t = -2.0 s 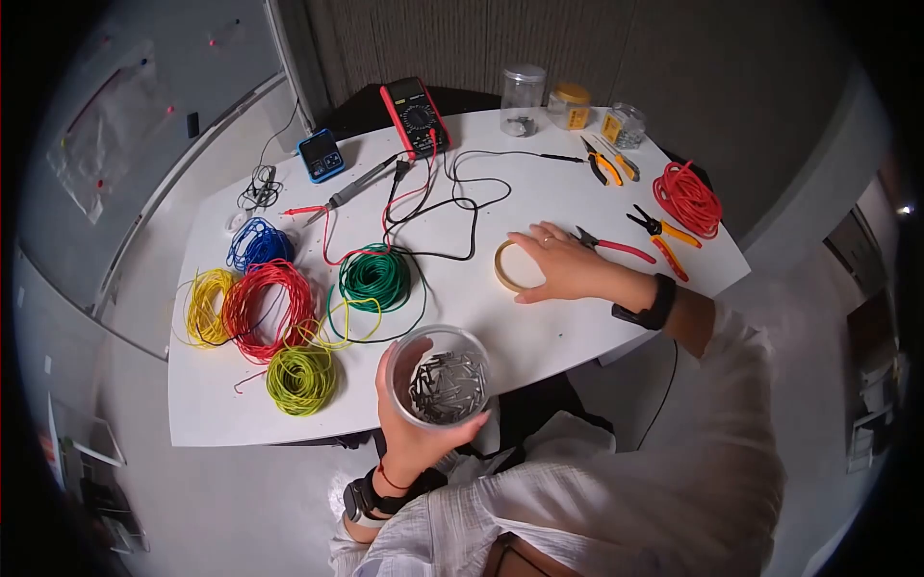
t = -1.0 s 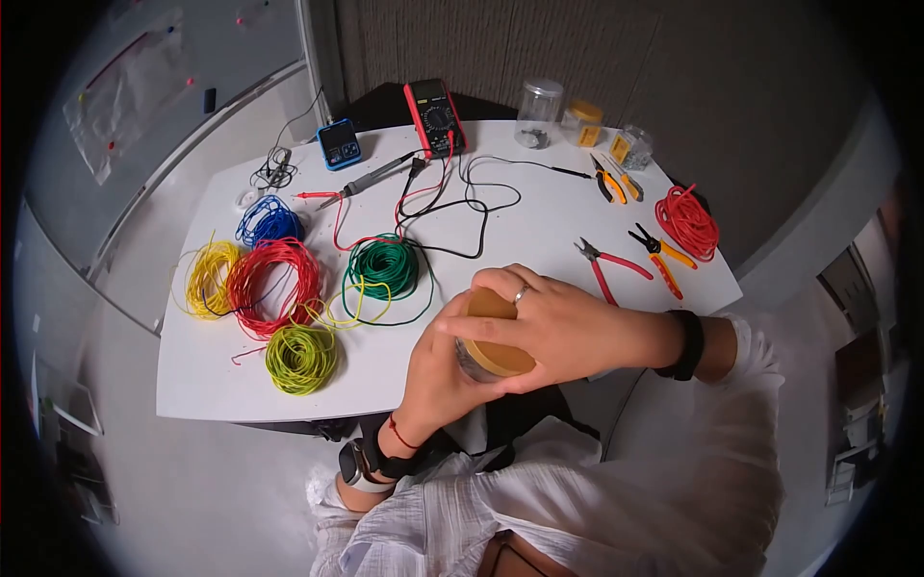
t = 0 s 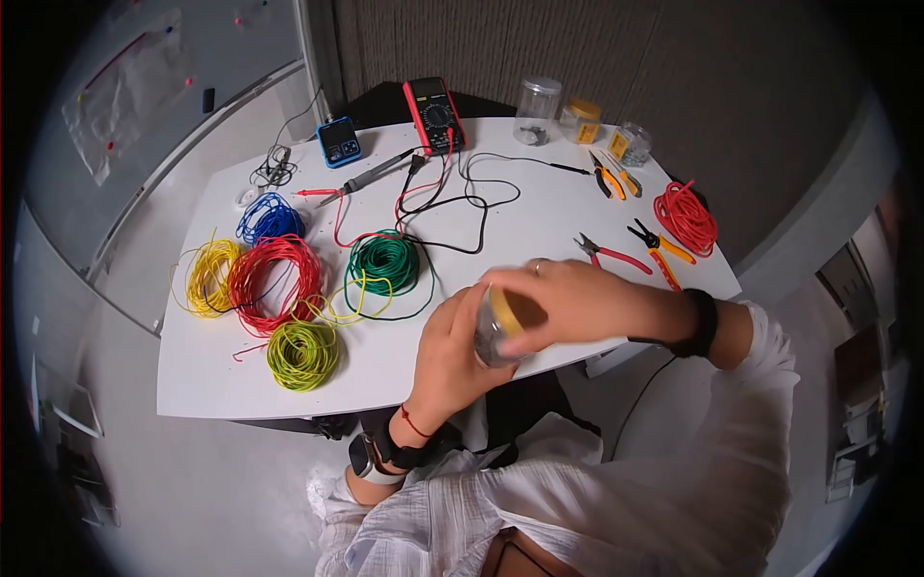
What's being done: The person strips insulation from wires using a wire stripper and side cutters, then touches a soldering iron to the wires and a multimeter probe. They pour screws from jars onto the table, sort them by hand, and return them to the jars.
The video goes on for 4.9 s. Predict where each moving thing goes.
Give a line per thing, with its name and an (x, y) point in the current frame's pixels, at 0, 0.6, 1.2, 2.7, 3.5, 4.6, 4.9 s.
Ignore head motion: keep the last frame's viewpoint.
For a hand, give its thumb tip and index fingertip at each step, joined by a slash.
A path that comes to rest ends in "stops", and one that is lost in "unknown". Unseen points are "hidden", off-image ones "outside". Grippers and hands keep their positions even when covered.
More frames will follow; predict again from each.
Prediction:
short clear jar of silver screws: (494, 333) (496, 334) (506, 345) (494, 127) stops
gold jar lid: (517, 313) (517, 312) (524, 324) (497, 105) stops
left hand: (508, 359)/(490, 284) (506, 364)/(481, 285) (517, 371)/(484, 285) (454, 366)/(446, 362) stops
right hand: (518, 353)/(490, 296) (533, 349)/(499, 276) (537, 369)/(485, 318) (601, 313)/(582, 309) (594, 476)/(593, 480) (639, 403)/(630, 406) (600, 152)/(615, 147)

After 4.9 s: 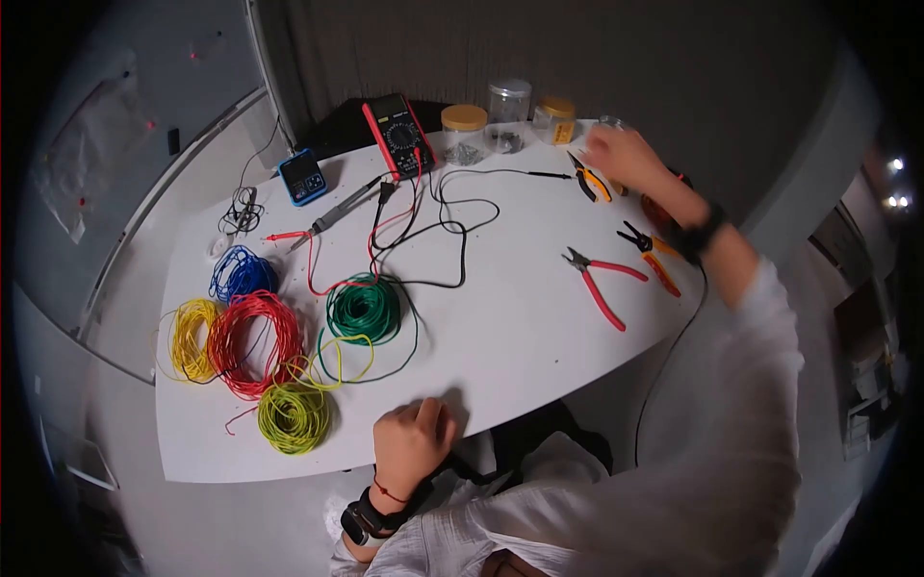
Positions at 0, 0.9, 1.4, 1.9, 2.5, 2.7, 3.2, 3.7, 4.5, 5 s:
tall clear plastic jar: (508, 118) (540, 114) (473, 349) (464, 346) (466, 354) (521, 369) (533, 321) (542, 312) (518, 284) (512, 275)
silver metal jar lid: (510, 87) (561, 68) (474, 323) (459, 306) (448, 324) (498, 369) (511, 319) (473, 347) (470, 337) (466, 334)
bunch of black screws: (505, 143) (524, 151) hidden hidden hidden hidden hidden (567, 305) (516, 286) (459, 333)
left hand: (445, 417)/(436, 414) (445, 414)/(437, 413) (492, 389)/(442, 323) (385, 455)/(372, 433) (369, 509)/(322, 437) (531, 435)/(535, 326) (519, 280)/(473, 269) (457, 337)/(482, 325) (439, 320)/(465, 308) (435, 318)/(461, 304)
right hand: (581, 159)/(596, 152) (546, 92)/(547, 58) (492, 384)/(460, 273) (462, 397)/(479, 285) (481, 410)/(476, 296) (518, 415)/(516, 307) (537, 369)/(555, 270) (561, 340)/(542, 267) (535, 292)/(487, 280) (532, 280)/(480, 274)

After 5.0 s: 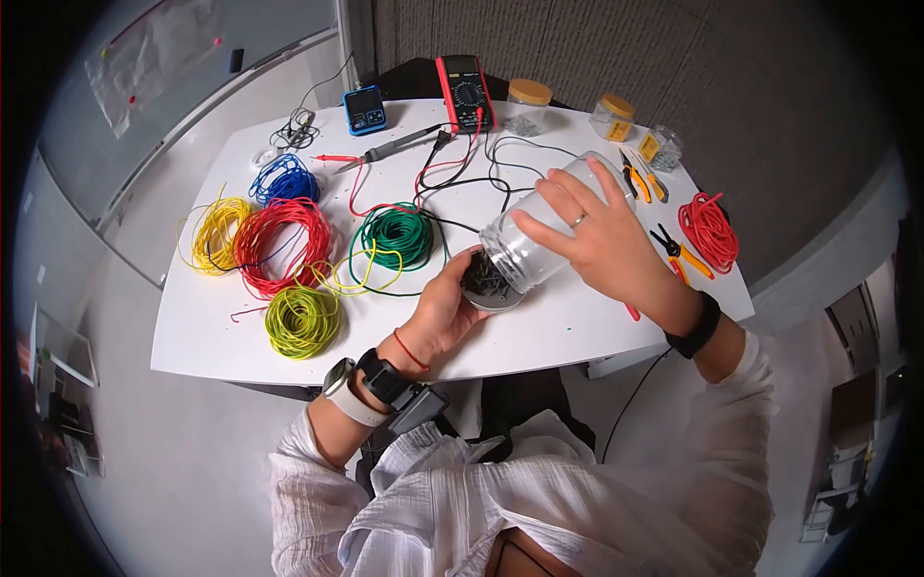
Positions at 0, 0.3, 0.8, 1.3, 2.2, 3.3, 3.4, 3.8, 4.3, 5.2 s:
tall clear plastic jar: (553, 224) (577, 198) (582, 216) (582, 212) (582, 212) (582, 212) (582, 212) (581, 208) (594, 212) (588, 234)
silver metal jar lid: (492, 280) (495, 278) (480, 324) (481, 347) (485, 354) (603, 289) (642, 258) (642, 176) (609, 177) (604, 197)
bunch of black screws: (487, 276) (492, 273) (477, 321) (480, 354) (490, 369) (589, 292) (629, 261) (626, 179) (580, 249) (575, 265)
left hand: (467, 255)/(495, 250) (473, 258)/(489, 247) (469, 330)/(467, 280) (436, 324)/(470, 296) (434, 315)/(474, 303) (565, 246)/(581, 245) (573, 235)/(566, 218) (594, 249)/(551, 158) (609, 249)/(588, 183) (602, 259)/(583, 189)
right hand: (570, 234)/(525, 213) (583, 239)/(599, 173) (576, 258)/(618, 211) (519, 394)/(504, 352) (506, 361)/(486, 332) (607, 332)/(619, 250) (646, 293)/(655, 225) (634, 202)/(651, 141) (630, 214)/(584, 153) (623, 237)/(571, 192)

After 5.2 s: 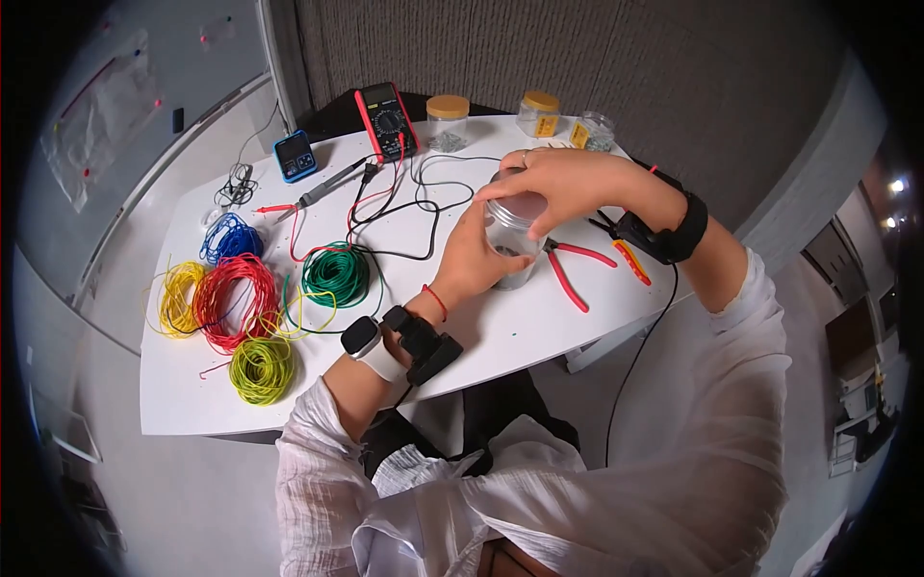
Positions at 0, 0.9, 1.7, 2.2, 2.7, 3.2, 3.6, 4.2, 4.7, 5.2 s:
tall clear plastic jar: (514, 238) (509, 234) (502, 112) stops
silver metal jar lid: (517, 199) (517, 196) (506, 84) stops
bunch of black screws: (511, 270) (503, 263) (497, 133) stops
wire stripper with orange and red handles: (624, 245) (624, 245) (624, 245) (624, 245) (624, 245) (623, 239) (623, 240) (625, 240) (647, 225) (643, 228)
left hand: (529, 260)/(498, 195) (444, 375)/(445, 316) (353, 391)/(352, 370) (353, 395)/(350, 369) (301, 377)/(289, 361) (282, 339)/(276, 324) (313, 327)/(299, 308) (301, 344)/(290, 328) (303, 355)/(304, 339) (313, 355)/(306, 344)
right hand: (544, 235)/(481, 202) (522, 247)/(478, 181) (489, 99)/(493, 66) (538, 165)/(536, 135) (564, 302)/(570, 266) (618, 254)/(626, 236) (619, 252)/(623, 227) (637, 270)/(634, 237) (654, 254)/(657, 225) (638, 254)/(640, 235)

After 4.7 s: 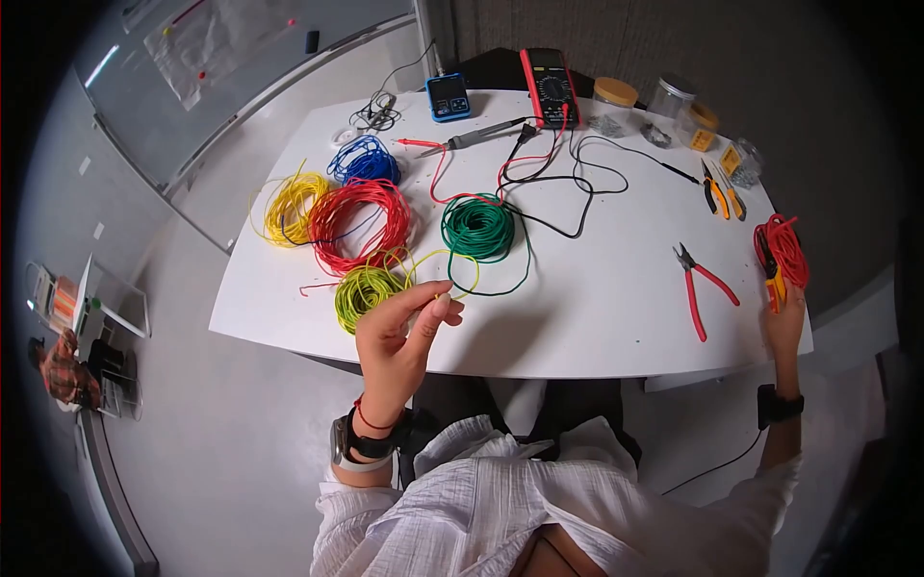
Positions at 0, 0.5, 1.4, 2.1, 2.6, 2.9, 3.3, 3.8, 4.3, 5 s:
wire stripper with orange and red handles: (772, 274) (769, 276) (758, 292) (754, 290) (753, 292) (760, 293) (687, 350) (581, 373) (571, 376) (566, 375)
left hand: (443, 304)/(446, 286) (449, 305)/(446, 292) (394, 289)/(392, 264) (396, 227)/(382, 209) (435, 260)/(436, 258) (470, 286)/(468, 268) (539, 334)/(547, 320) (545, 350)/(548, 341) (535, 351)/(541, 339) (534, 353)/(542, 342)
right hand: (772, 306)/(783, 278) (760, 301)/(766, 282) (758, 318)/(770, 292) (750, 320)/(768, 292) (749, 320)/(768, 293) (754, 319)/(772, 294) (685, 363)/(695, 331) (592, 417)/(581, 363) (581, 405)/(600, 351) (584, 403)/(603, 351)

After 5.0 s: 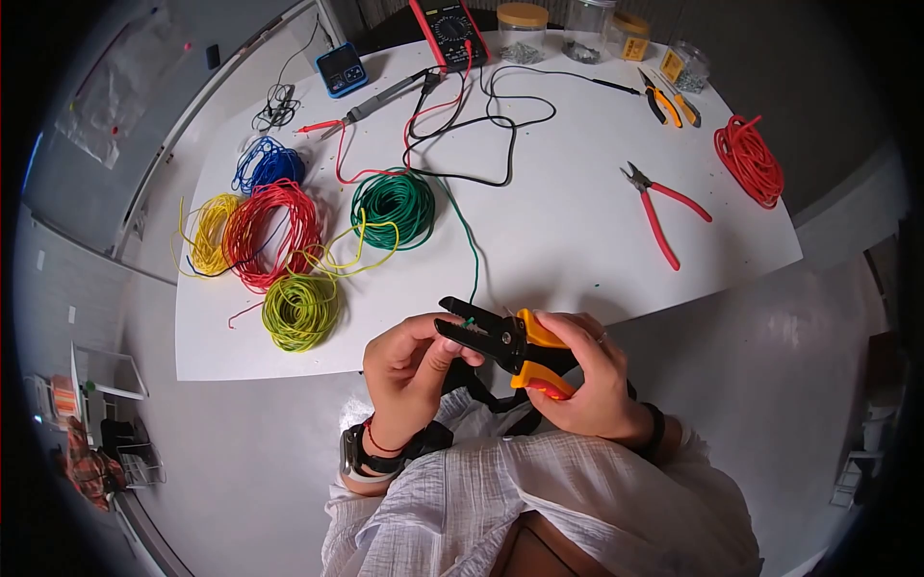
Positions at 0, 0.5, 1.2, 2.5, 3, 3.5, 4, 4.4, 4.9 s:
wire stripper with orange and red handles: (515, 345) (514, 346) (516, 349) (506, 359) (512, 352) (508, 354) (523, 354) (730, 276) (626, 299)
left hand: (455, 341)/(463, 325) (452, 340)/(463, 325) (459, 343)/(466, 329) (452, 335)/(453, 345) (448, 338)/(457, 347) (445, 326)/(454, 339) (455, 331)/(463, 344) (375, 318)/(391, 325) (367, 341)/(364, 311)
right hand: (539, 377)/(544, 317) (534, 384)/(540, 317) (536, 379)/(535, 328) (537, 411)/(496, 374) (535, 375)/(540, 322) (542, 416)/(483, 374) (535, 401)/(522, 343) (671, 320)/(679, 253) (622, 371)/(577, 285)

